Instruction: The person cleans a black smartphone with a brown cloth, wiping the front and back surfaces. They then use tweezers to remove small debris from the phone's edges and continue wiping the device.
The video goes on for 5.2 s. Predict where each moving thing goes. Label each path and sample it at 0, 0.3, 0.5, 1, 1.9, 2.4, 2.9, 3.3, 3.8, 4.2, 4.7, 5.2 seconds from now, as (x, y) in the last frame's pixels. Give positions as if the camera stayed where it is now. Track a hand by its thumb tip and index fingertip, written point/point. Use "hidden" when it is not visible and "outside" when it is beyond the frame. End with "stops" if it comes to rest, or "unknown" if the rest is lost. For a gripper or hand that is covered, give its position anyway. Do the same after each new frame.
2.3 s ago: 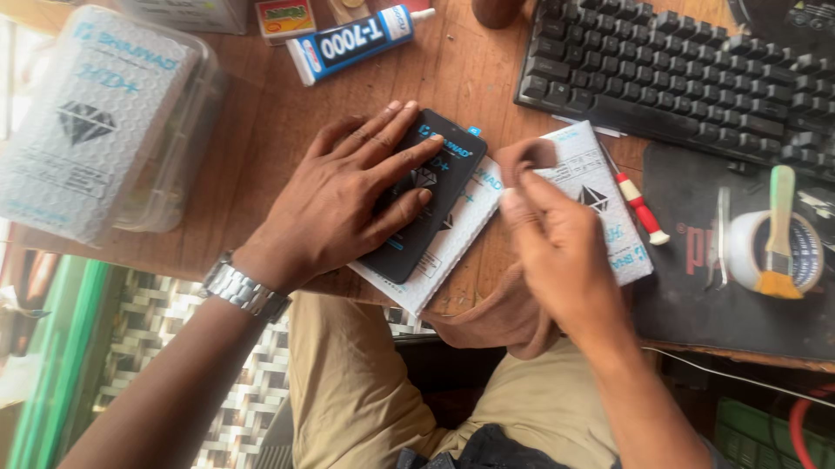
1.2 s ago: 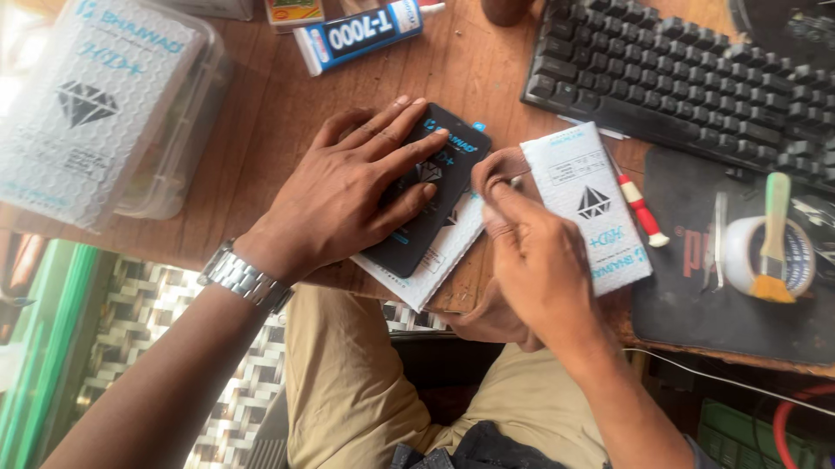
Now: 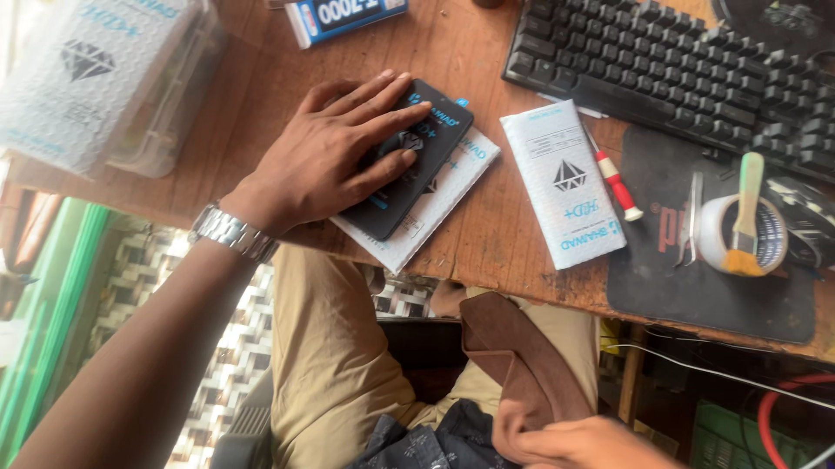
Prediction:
brown cloth: (522, 365) (515, 372) (532, 382) stops
metal tweezers: (691, 219) (691, 219) (691, 219) (695, 192) (806, 212) (507, 194) (552, 162) (540, 134) (541, 148) (531, 151) (525, 144) (528, 141)
left hand: (404, 158)/(421, 107) (398, 154)/(418, 102) (404, 152)/(426, 99) (405, 154)/(424, 106) (411, 155)/(431, 107) (408, 154)/(431, 105) (409, 152)/(435, 114) (408, 151)/(430, 110) (410, 154)/(434, 120) stops
right hand: (538, 463)/(521, 442) (561, 409)/(541, 389) (718, 273)/(727, 261) (684, 231)/(699, 237) (812, 254)/(812, 235) (471, 238)/(467, 216) (514, 171)/(516, 144) (493, 137)/(506, 122) (500, 147)/(508, 137) (492, 147)/(497, 140) (488, 144)/(490, 139) (492, 141)/(494, 134)

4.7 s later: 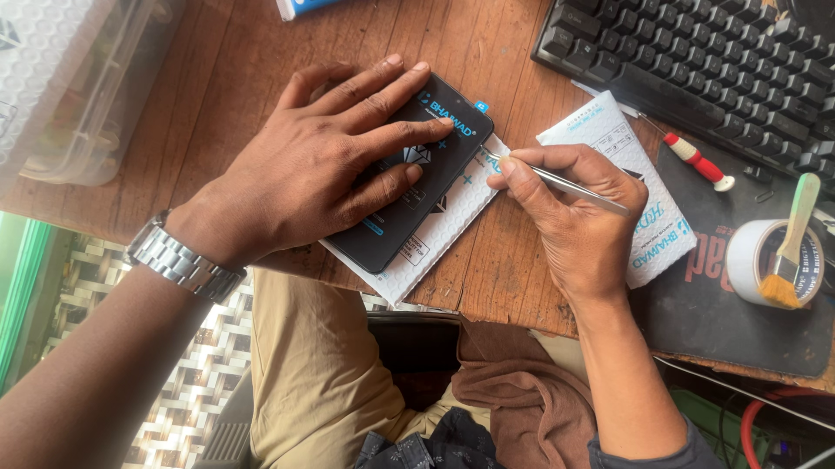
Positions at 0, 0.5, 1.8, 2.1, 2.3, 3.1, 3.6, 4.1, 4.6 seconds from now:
brown cloth: (522, 397) (522, 397) (522, 397) (522, 397) (522, 397) (522, 397) (522, 397) outside (544, 305)
metal tweezers: (564, 184) (566, 181) (560, 183) (561, 182) (558, 182) outside (718, 316) stops
right hand: (512, 169)/(514, 160) (517, 164)/(519, 153) (510, 168)/(512, 159) (511, 169)/(514, 160) (508, 167)/(511, 158) (768, 270)/(773, 264) (655, 354)/(668, 348) outside (630, 231)/(636, 259)

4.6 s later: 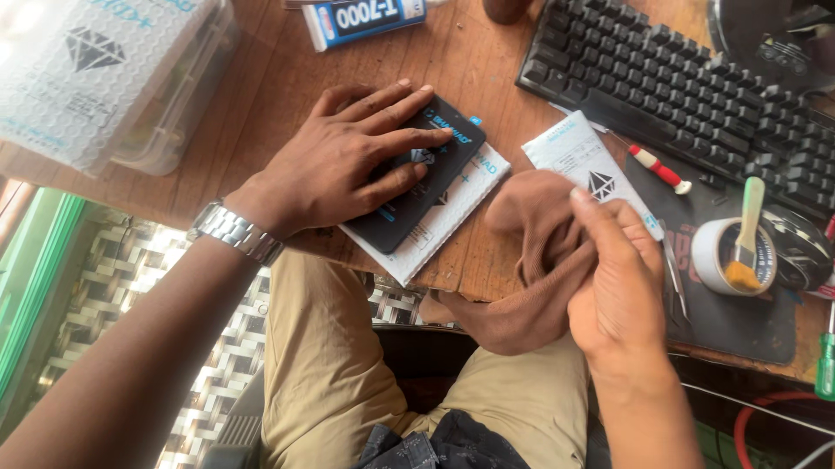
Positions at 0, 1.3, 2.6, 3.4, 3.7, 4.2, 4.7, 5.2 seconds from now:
brown cloth: (528, 267) (504, 281) (441, 214) (438, 205) (438, 206) (448, 214) (449, 215) (438, 237)
left hand: (417, 172)/(443, 134) (417, 171)/(444, 134) (417, 171)/(447, 135) (417, 170)/(451, 135) (414, 167)/(447, 131) (415, 167)/(445, 136) (415, 173)/(435, 149) (413, 172)/(443, 138)
right hand: (591, 198)/(598, 221) (475, 160)/(470, 139) (416, 272)/(396, 249) (429, 252)/(414, 234) (437, 246)/(404, 225) (427, 232)/(415, 222) (450, 236)/(418, 216) (446, 226)/(418, 216)

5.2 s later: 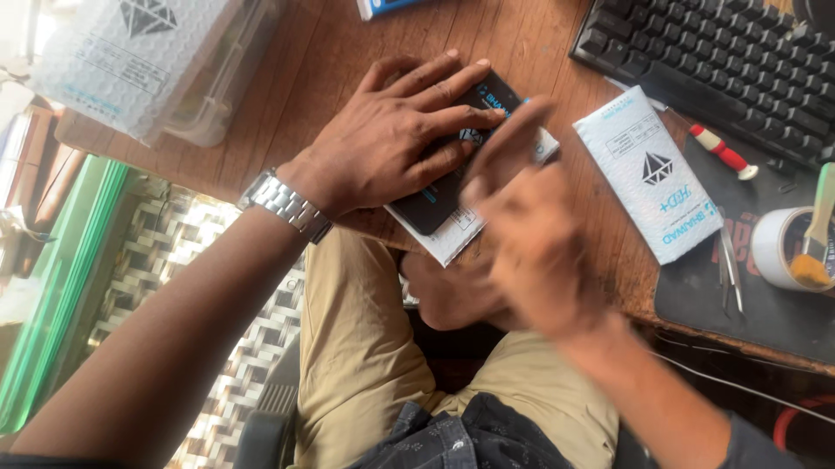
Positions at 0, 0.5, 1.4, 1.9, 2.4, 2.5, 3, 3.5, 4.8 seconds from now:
brown cloth: (476, 221) (488, 195) (480, 199) (501, 226) (479, 196) (500, 202) (490, 199) (545, 327) (521, 384)
right hand: (490, 209)/(461, 198) (500, 210)/(465, 203) (482, 211)/(460, 204) (519, 202)/(502, 191) (490, 220)/(465, 215) (495, 212)/(472, 199) (489, 214)/(462, 202) (650, 335)/(638, 317) unknown

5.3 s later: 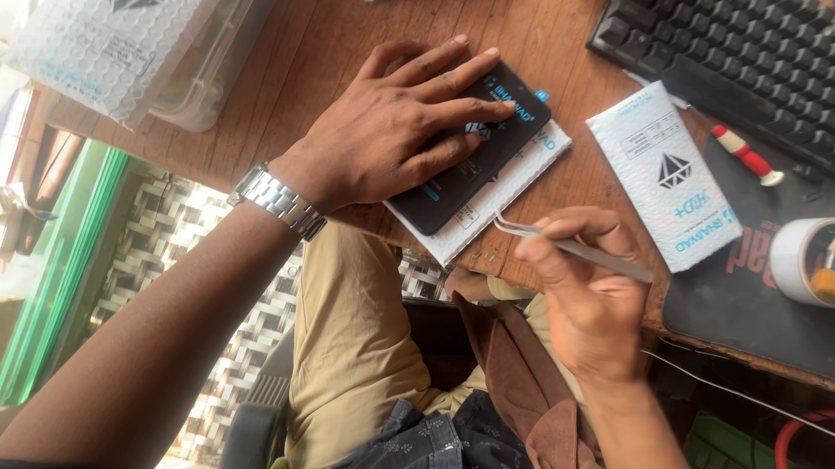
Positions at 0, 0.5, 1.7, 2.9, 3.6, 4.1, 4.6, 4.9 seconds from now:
metal tweezers: (574, 249) (537, 237) (531, 241) (533, 242) (536, 244) (640, 237) (750, 241) (753, 256)
right hand: (547, 256)/(563, 239) (515, 245)/(531, 218) (502, 233)/(510, 223) (502, 233)/(511, 223) (506, 234)/(515, 224) (614, 231)/(636, 231) (744, 261)/(798, 230) (575, 400)/(579, 371)

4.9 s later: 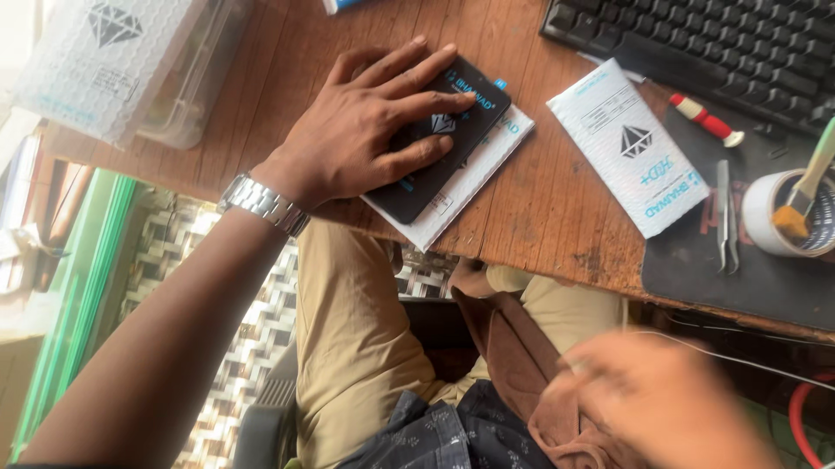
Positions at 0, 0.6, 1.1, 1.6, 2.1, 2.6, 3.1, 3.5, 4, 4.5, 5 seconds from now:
brown cloth: (524, 365) (533, 374) (533, 395) (537, 379) (596, 416) (512, 281) (473, 286) (469, 299) (478, 272) (488, 241) (482, 235)
left hand: (443, 143)/(465, 99) (450, 145)/(472, 101) (453, 157)/(471, 104) (436, 131)/(475, 89) (440, 133)/(476, 95) (438, 134)/(468, 82) (436, 135)/(468, 85) (436, 135)/(469, 85) (437, 139)/(469, 88) (440, 138)/(471, 81) (440, 133)/(471, 79)
right hand: (574, 374)/(578, 347) (567, 414)/(576, 404) (593, 436)/(602, 437) (639, 450)/(644, 444) (691, 323)/(681, 307) (489, 212)/(485, 185) (471, 236)/(461, 229) (476, 233)/(449, 220) (506, 210)/(489, 199) (510, 183)/(504, 165) (504, 167)/(507, 152)

